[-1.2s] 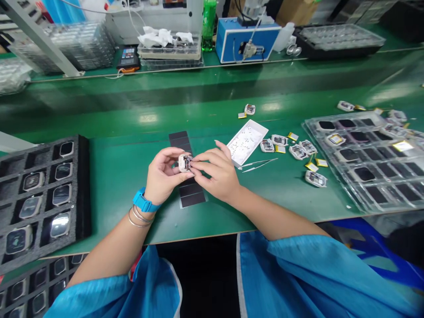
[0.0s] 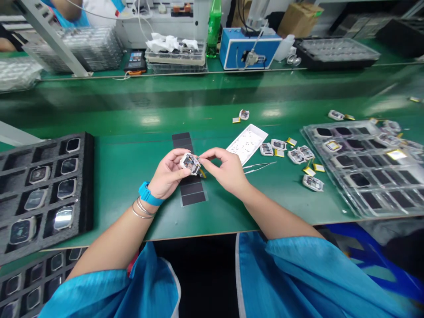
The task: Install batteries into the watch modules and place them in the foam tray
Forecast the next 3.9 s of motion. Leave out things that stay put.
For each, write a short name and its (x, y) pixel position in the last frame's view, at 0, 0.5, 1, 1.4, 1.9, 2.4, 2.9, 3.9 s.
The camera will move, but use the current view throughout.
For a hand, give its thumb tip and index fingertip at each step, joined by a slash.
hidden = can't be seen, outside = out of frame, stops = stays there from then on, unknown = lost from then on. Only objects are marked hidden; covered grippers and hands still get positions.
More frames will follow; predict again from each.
white watch module with battery: (190, 163) (191, 162) (191, 163) (181, 156) (195, 171) (189, 170) (173, 155) (185, 169)
left hand: (192, 171)/(188, 153) (194, 171)/(188, 153) (196, 170)/(190, 154) (180, 157)/(178, 146) (195, 172)/(197, 160) (194, 165)/(193, 160) (173, 152)/(172, 149) (190, 164)/(190, 158)
right hand: (199, 159)/(197, 160) (200, 159)/(198, 159) (199, 161)/(198, 166) (193, 170)/(195, 167) (198, 161)/(195, 157) (191, 157)/(188, 149) (183, 170)/(181, 170) (189, 166)/(195, 165)

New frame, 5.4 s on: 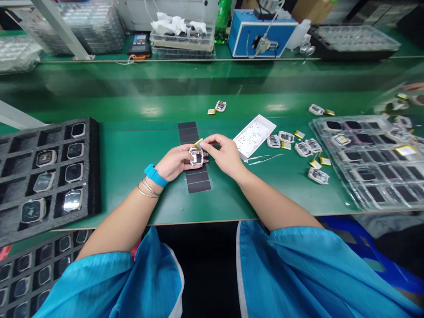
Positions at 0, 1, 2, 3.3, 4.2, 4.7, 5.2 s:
white watch module with battery: (196, 155) (193, 151) (46, 121) (51, 136) stops
white watch module with battery: (221, 106) (221, 106) (221, 106) (199, 130) (188, 152) stops
left hand: (199, 158)/(203, 148) (198, 152)/(196, 142) (72, 129)/(49, 110) (193, 138)/(192, 123) (206, 159)/(194, 142) (206, 161)/(195, 144) (199, 148)/(196, 135)
right hand: (201, 143)/(202, 145) (194, 156)/(191, 137) (198, 142)/(201, 135) (189, 140)/(192, 124) (203, 156)/(197, 157) (204, 153)/(198, 155) (242, 128)/(236, 130)

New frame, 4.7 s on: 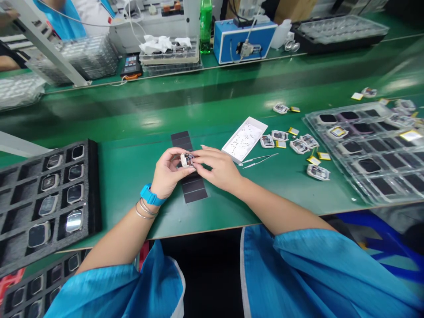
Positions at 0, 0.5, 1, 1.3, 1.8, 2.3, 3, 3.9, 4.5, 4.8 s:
white watch module with battery: (187, 160) (186, 157) (189, 160) (192, 161) (193, 161) (192, 160) (188, 160) (195, 168) (190, 160) (193, 160)
left hand: (196, 171)/(185, 155) (188, 159)/(185, 146) (190, 166)/(188, 150) (191, 169)/(187, 152) (193, 169)/(187, 154) (193, 165)/(186, 153) (188, 165)/(186, 151) (197, 168)/(199, 161) (187, 162)/(189, 155) (188, 162)/(190, 157)
right hand: (195, 163)/(190, 165) (229, 134)/(224, 137) (195, 161)/(193, 162) (197, 160)/(196, 162) (198, 161)/(196, 164) (195, 158)/(195, 156) (197, 157)/(198, 147) (196, 161)/(189, 155) (201, 173)/(198, 172) (202, 174)/(200, 174)

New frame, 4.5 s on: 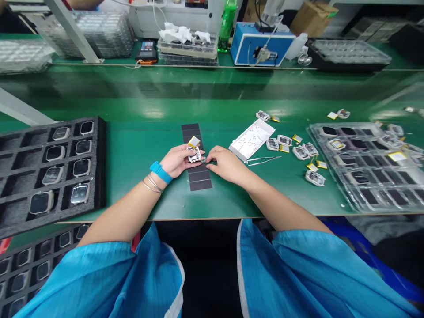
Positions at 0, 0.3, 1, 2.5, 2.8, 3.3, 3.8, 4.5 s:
left hand: (197, 152)/(199, 146) (197, 152)/(200, 148) (197, 152)/(199, 147) (202, 155)/(202, 153) (201, 155)/(202, 152) (200, 156)/(203, 151) (204, 158)/(205, 152) (198, 159)/(205, 147)
right hand: (208, 166)/(205, 165) (208, 166)/(206, 166) (208, 165)/(206, 168) (199, 159)/(201, 155) (199, 159)/(200, 157) (201, 152)/(203, 149) (201, 150)/(201, 151) (201, 154)/(198, 157)

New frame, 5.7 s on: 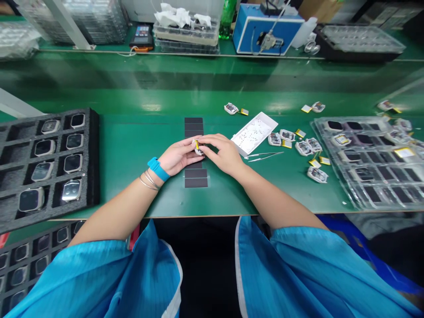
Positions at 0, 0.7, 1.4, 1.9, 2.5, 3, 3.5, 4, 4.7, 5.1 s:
white watch module with battery: (197, 148) (199, 149) (197, 144) (197, 148) (164, 130) outside (3, 177) (9, 180) stops
white watch module with battery: (231, 109) (231, 109) (231, 109) (231, 109) (231, 109) (205, 108) (221, 92) (224, 123) (222, 123) (219, 126)
left hand: (199, 143)/(204, 137) (196, 143)/(201, 140) (200, 146)/(204, 137) (204, 149)/(204, 144) (167, 124)/(174, 118) (14, 177)/outside (53, 178)/(23, 175) (116, 154)/(94, 131) (203, 148)/(201, 127) (207, 155)/(200, 129)
right hand: (200, 146)/(195, 143) (200, 146)/(193, 144) (198, 151)/(196, 134) (197, 155)/(191, 138) (200, 133)/(199, 118) (209, 110)/(214, 108) (221, 96)/(229, 83) (220, 125)/(224, 107) (206, 144)/(203, 143) (205, 146)/(201, 150)

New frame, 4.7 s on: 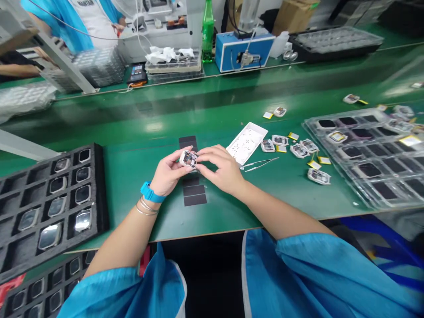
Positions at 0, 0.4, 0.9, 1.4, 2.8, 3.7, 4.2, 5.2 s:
white watch module with battery: (189, 159) (191, 162) (189, 162) (191, 162) (193, 164) (182, 157) (198, 171) (186, 171)
left hand: (194, 168)/(191, 148) (199, 174)/(190, 150) (201, 174)/(188, 152) (201, 174)/(189, 152) (198, 172)/(189, 150) (185, 159)/(178, 149) (198, 172)/(199, 160) (188, 168)/(191, 163)
right hand: (197, 163)/(194, 162) (197, 165)/(194, 169) (196, 166)/(192, 168) (200, 163)/(197, 167) (200, 162)/(197, 164) (200, 165)/(199, 163) (197, 161)/(195, 158) (200, 178)/(199, 179)

